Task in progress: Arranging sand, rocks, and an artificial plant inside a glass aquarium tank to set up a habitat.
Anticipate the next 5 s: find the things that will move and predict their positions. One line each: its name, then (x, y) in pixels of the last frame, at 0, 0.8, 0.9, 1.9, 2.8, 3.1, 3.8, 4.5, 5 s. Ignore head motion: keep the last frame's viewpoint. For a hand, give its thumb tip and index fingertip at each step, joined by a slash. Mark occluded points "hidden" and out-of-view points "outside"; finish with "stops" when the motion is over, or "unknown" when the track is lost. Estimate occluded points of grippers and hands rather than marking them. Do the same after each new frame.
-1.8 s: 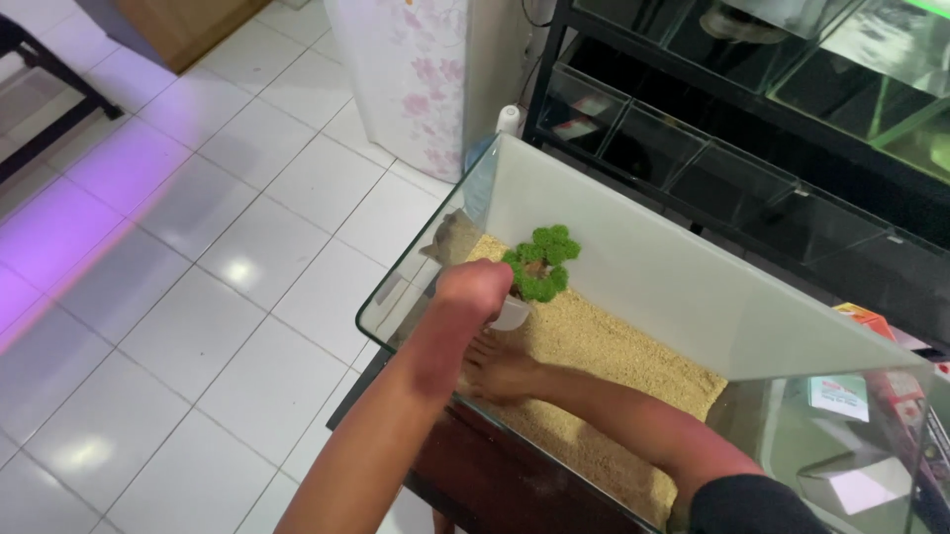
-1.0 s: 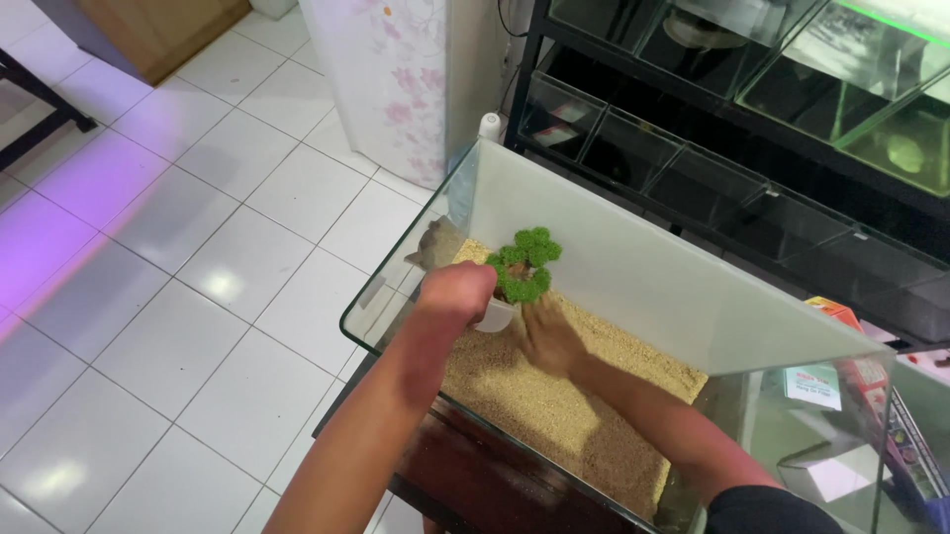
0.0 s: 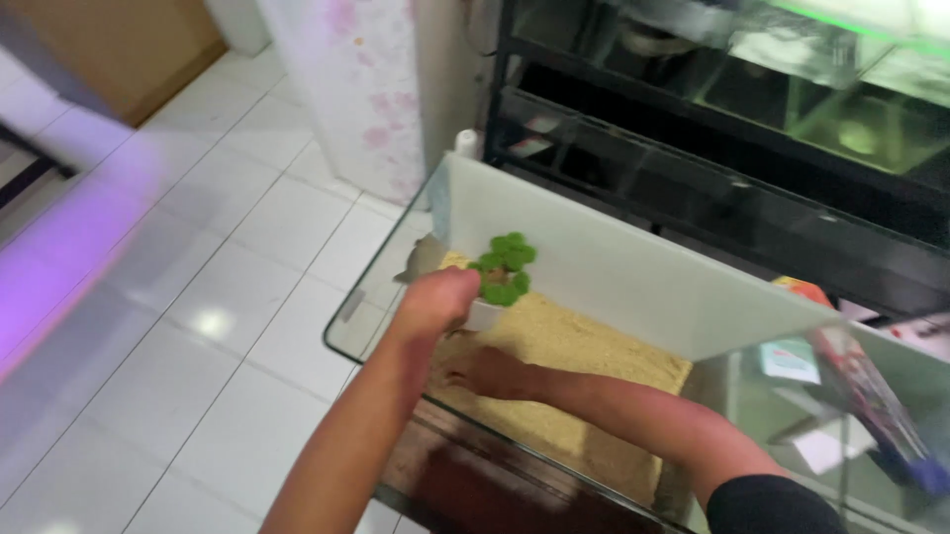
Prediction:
small clear plastic cup: (481, 313) (577, 371) (608, 372) outside outside outside outside stops
left hand: (456, 308)/(463, 303) (566, 377)/(564, 367) (596, 377)/(592, 375) outside outside/(776, 532) outside/(762, 508) outside outside outside
right hand: (438, 385)/(440, 377) (629, 411)/(622, 380) (651, 421)/(650, 394) outside outside outside outside outside outside

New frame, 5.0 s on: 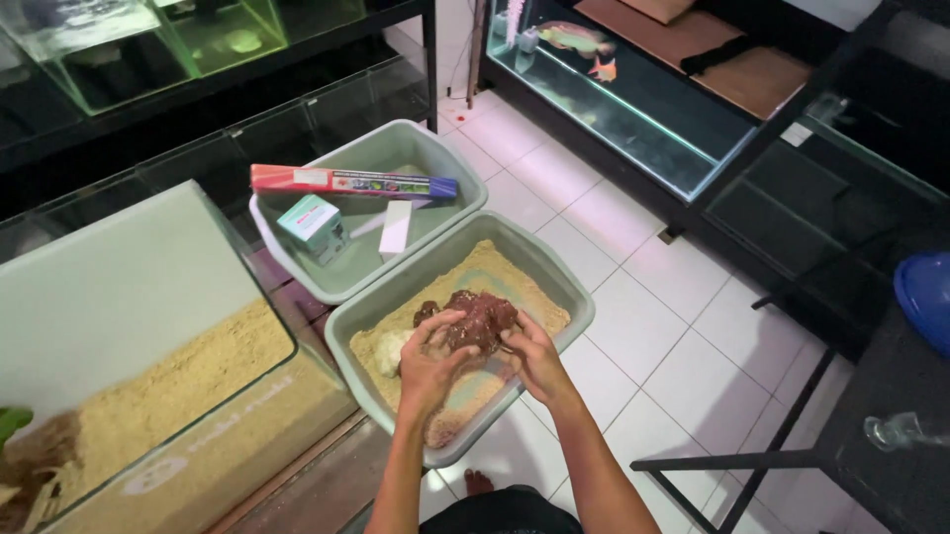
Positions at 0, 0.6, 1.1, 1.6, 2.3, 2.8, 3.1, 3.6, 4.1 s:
elongated knobbly reddish-brown rock: (479, 320) (462, 290) (292, 264) outside outside outside outside outside outside
left hand: (479, 348)/(455, 315) (473, 317)/(449, 275) (319, 306)/(275, 261) (46, 480)/outside outside outside outside outside outside
right hand: (497, 333)/(496, 300) (473, 306)/(483, 257) (329, 281)/(332, 194) (33, 452)/outside outside outside outside outside outside

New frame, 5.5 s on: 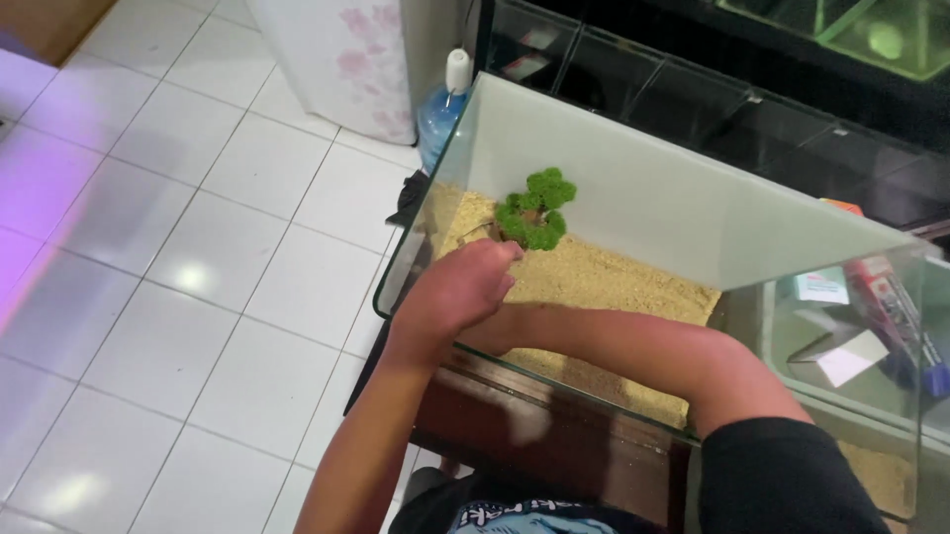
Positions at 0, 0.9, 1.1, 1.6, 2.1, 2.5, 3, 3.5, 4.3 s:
large rounded reddish-brown rock: hidden hidden hidden hidden hidden (832, 496) (819, 490) outside outside
left hand: (512, 279)/(517, 256) (517, 289)/(523, 264) (518, 289)/(518, 267) (590, 276)/(613, 268) outside (821, 520)/(861, 502) (833, 527)/(849, 500) outside outside
right hand: (457, 348)/(449, 343) (491, 340)/(489, 338) (492, 356)/(491, 360) (562, 316)/(572, 311) outside outside outside outside outside

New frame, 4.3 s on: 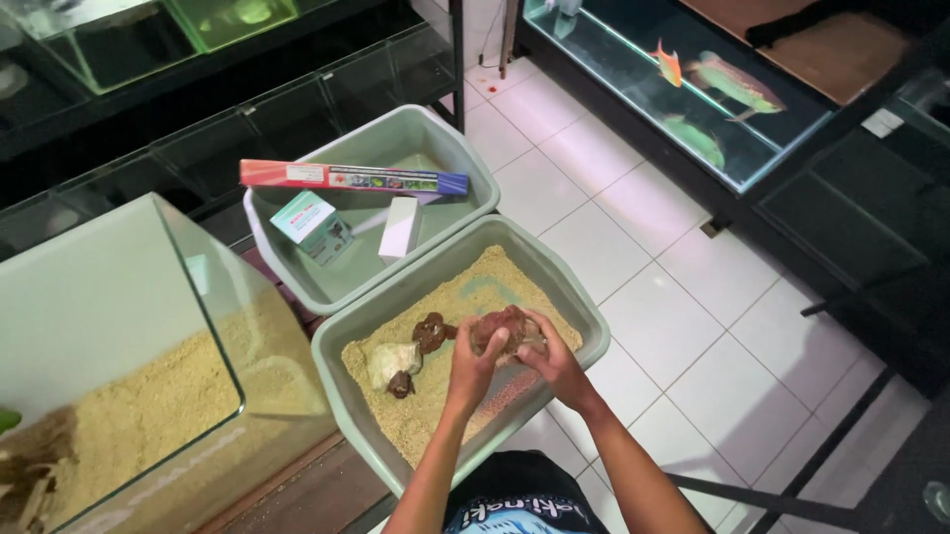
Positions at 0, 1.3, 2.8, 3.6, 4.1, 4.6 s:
large rounded reddish-brown rock: (506, 332) outside (71, 403) (111, 403) (78, 417) (83, 427)
left hand: (514, 330)/(492, 320) outside outside outside outside outside
right hand: (512, 348)/(515, 309) outside outside/(24, 407) (47, 452)/(60, 406) (51, 438)/(71, 429) outside

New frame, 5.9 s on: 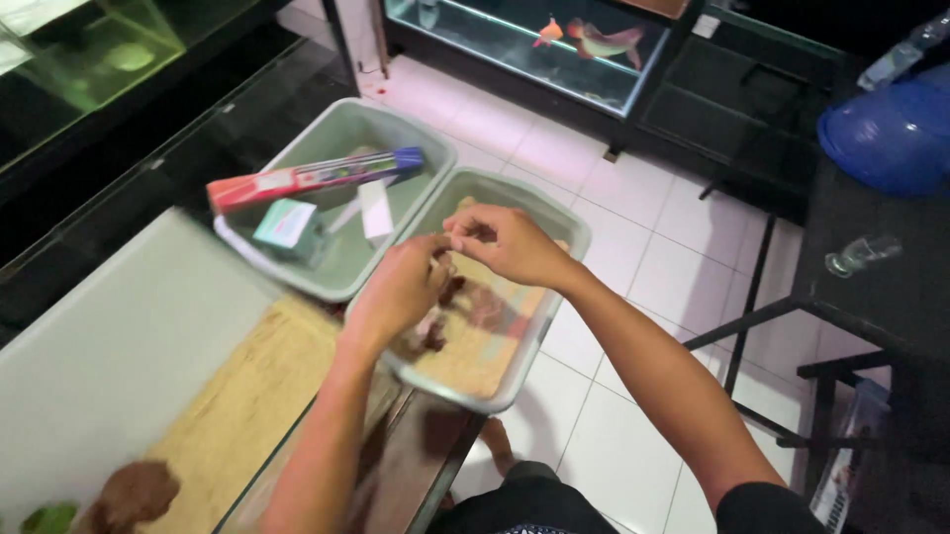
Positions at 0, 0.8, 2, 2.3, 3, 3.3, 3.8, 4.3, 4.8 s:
small reddish-brown rock: hidden (443, 280) (487, 248) (492, 269) (467, 301) (461, 295) (475, 282) (487, 268) (331, 256)
left hand: (448, 265)/(458, 246) (461, 306)/(445, 278) (490, 259)/(478, 232) (448, 258)/(466, 261) (452, 283)/(454, 283) (453, 276)/(442, 281) (479, 268)/(463, 263) (482, 262)/(467, 255) (330, 282)/(291, 247)
right hand: (450, 244)/(454, 240) (507, 266)/(503, 260) (498, 263)/(494, 237) (487, 283)/(485, 256) (490, 279)/(473, 265) (497, 273)/(483, 261) (480, 300)/(469, 265) (480, 280)/(475, 257) (340, 281)/(312, 224)

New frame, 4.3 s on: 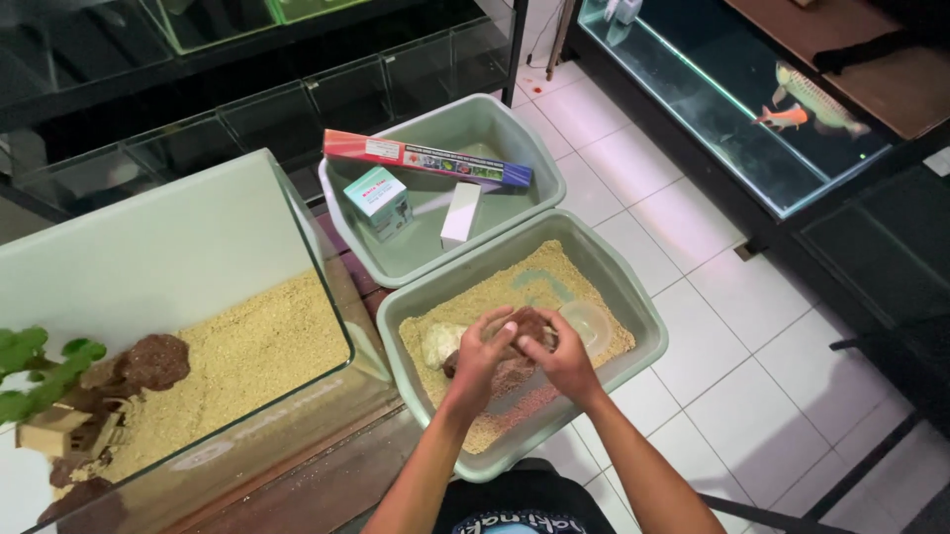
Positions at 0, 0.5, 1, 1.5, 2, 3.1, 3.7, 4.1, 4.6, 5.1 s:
small reddish-brown rock: (528, 329) (355, 265) outside outside (146, 295) (188, 301) (213, 327) (305, 285) (322, 282) (316, 281)
left hand: (523, 324)/(516, 306) (339, 291)/(322, 239) outside outside (137, 290)/(153, 285) (169, 293)/(179, 294) (111, 335)/(133, 321) (153, 336)/(169, 334) (165, 339)/(173, 340) (169, 346)/(177, 346)
right hand: (515, 338)/(524, 309) (352, 293)/(354, 225) outside outside (154, 327)/(140, 280) (202, 329)/(187, 278) (232, 344)/(224, 318) (323, 303)/(328, 289) (348, 288)/(344, 284) (346, 294)/(343, 285)

